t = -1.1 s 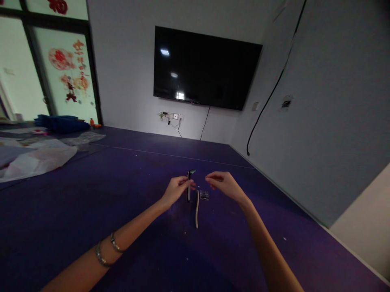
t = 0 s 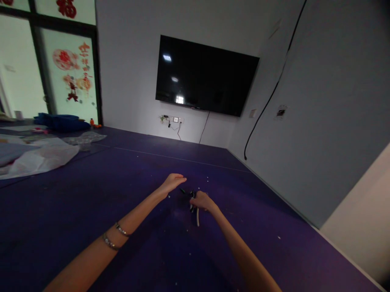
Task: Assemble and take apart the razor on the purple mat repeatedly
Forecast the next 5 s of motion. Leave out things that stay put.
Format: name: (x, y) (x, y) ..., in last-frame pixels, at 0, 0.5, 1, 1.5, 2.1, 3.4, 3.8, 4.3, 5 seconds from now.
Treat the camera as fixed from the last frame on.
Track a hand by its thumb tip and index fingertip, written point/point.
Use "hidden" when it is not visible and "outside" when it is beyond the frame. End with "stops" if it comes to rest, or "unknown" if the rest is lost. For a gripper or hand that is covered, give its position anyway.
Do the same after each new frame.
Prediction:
razor blade cartridge: (183, 191) (184, 192) (184, 191) (185, 186) (197, 186) (199, 188) (201, 188) (205, 194) (204, 194)
right hand: (192, 202)/(193, 206) (203, 194)/(205, 201) (212, 188)/(213, 195) (208, 184)/(207, 186) (201, 186)/(202, 183) (203, 190)/(201, 189) (205, 190)/(203, 190) (210, 194)/(207, 194) (209, 197)/(206, 196)

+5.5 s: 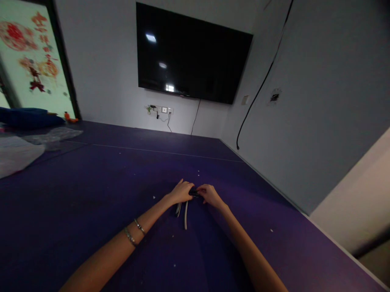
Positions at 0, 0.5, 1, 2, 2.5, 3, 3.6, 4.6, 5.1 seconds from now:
black and silver razor handle: (179, 208) (179, 208) (179, 208) (179, 208) (179, 208) (179, 208) (179, 206) (235, 204) (237, 196)
left hand: (192, 197)/(195, 189) (191, 197)/(194, 191) (192, 197)/(195, 190) (191, 196)/(195, 188) (190, 187)/(190, 184) (184, 205)/(176, 208) (180, 207)/(176, 210) (216, 210)/(208, 213) (194, 206)/(186, 208)
right hand: (199, 192)/(195, 192) (201, 190)/(197, 190) (197, 192)/(192, 191) (202, 187)/(197, 186) (205, 190)/(204, 185) (206, 191)/(203, 187) (208, 189)/(203, 185) (229, 196)/(229, 196) (236, 197)/(234, 195)

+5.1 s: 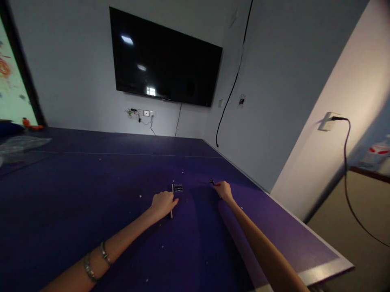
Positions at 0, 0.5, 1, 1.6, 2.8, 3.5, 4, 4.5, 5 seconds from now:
long beige curved handle: (172, 200) (171, 201) (182, 193) (214, 183) (223, 190) stops
clear razor cartridge holder: (179, 188) (179, 188) (179, 188) hidden (178, 188) (177, 187) (195, 190) (201, 193) (231, 187)
left hand: (178, 199)/(171, 202) (173, 200)/(170, 203) (181, 195)/(179, 198) (187, 190)/(183, 190) (177, 191)/(178, 183) (176, 190)/(178, 183) (193, 194)/(194, 182) (199, 200)/(198, 186) (176, 203)/(177, 195)
right hand: (215, 188)/(214, 187) (214, 188)/(213, 188) (188, 183)/(188, 182) (210, 175)/(209, 175) (221, 185)/(220, 186) (221, 182)/(219, 183) (207, 196)/(201, 181) (206, 200)/(200, 188) (237, 190)/(229, 184)

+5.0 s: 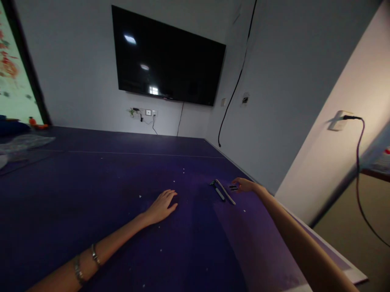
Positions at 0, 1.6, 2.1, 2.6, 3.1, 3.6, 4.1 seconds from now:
left hand: (177, 204)/(178, 196) (131, 195)/(133, 189) (127, 196)/(129, 189) (128, 195)/(129, 188) (127, 197)/(128, 191) stops
right hand: (240, 191)/(232, 185) (219, 185)/(215, 182) (199, 196)/(197, 189) (200, 198)/(198, 192) stops

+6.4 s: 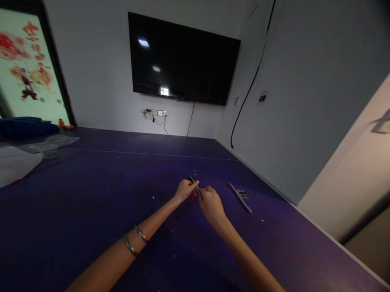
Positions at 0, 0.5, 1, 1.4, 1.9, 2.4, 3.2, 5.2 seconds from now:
black and silver razor handle: (196, 187) (180, 193) (175, 197) (174, 196) (175, 193) stops
long beige curved handle: (241, 199) (241, 199) (241, 199) (238, 195) (237, 197) (195, 198) (185, 196) (186, 196)
left hand: (199, 182)/(197, 191) (183, 186)/(179, 194) (179, 190)/(175, 192) (179, 192)/(172, 197) (177, 196)/(173, 200) (178, 192)/(173, 198) (175, 192)/(173, 197) (167, 190)/(165, 197)
right hand: (202, 194)/(198, 194) (197, 199)/(197, 201) (220, 202)/(217, 205) (239, 197)/(240, 199) (237, 201)/(240, 206) (195, 201)/(199, 207) (183, 197)/(188, 198) (235, 193)/(237, 188)

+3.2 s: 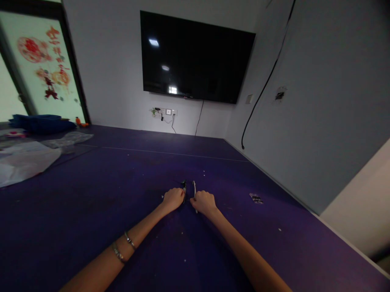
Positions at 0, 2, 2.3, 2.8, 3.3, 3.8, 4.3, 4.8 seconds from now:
clear razor cartridge holder: (256, 199) (250, 195) (222, 191) (206, 190) stops
left hand: (184, 192)/(182, 196) (176, 189)/(174, 196) (176, 189)/(174, 195) (176, 189)/(175, 195) (174, 185)/(173, 189) (169, 188)/(169, 182) (169, 188)/(168, 182) unknown
right hand: (193, 198)/(197, 199) (248, 196)/(249, 191) (220, 194)/(222, 186) (203, 194)/(205, 185) (214, 191)/(215, 185) (221, 193)/(220, 188) (221, 193)/(220, 188) unknown

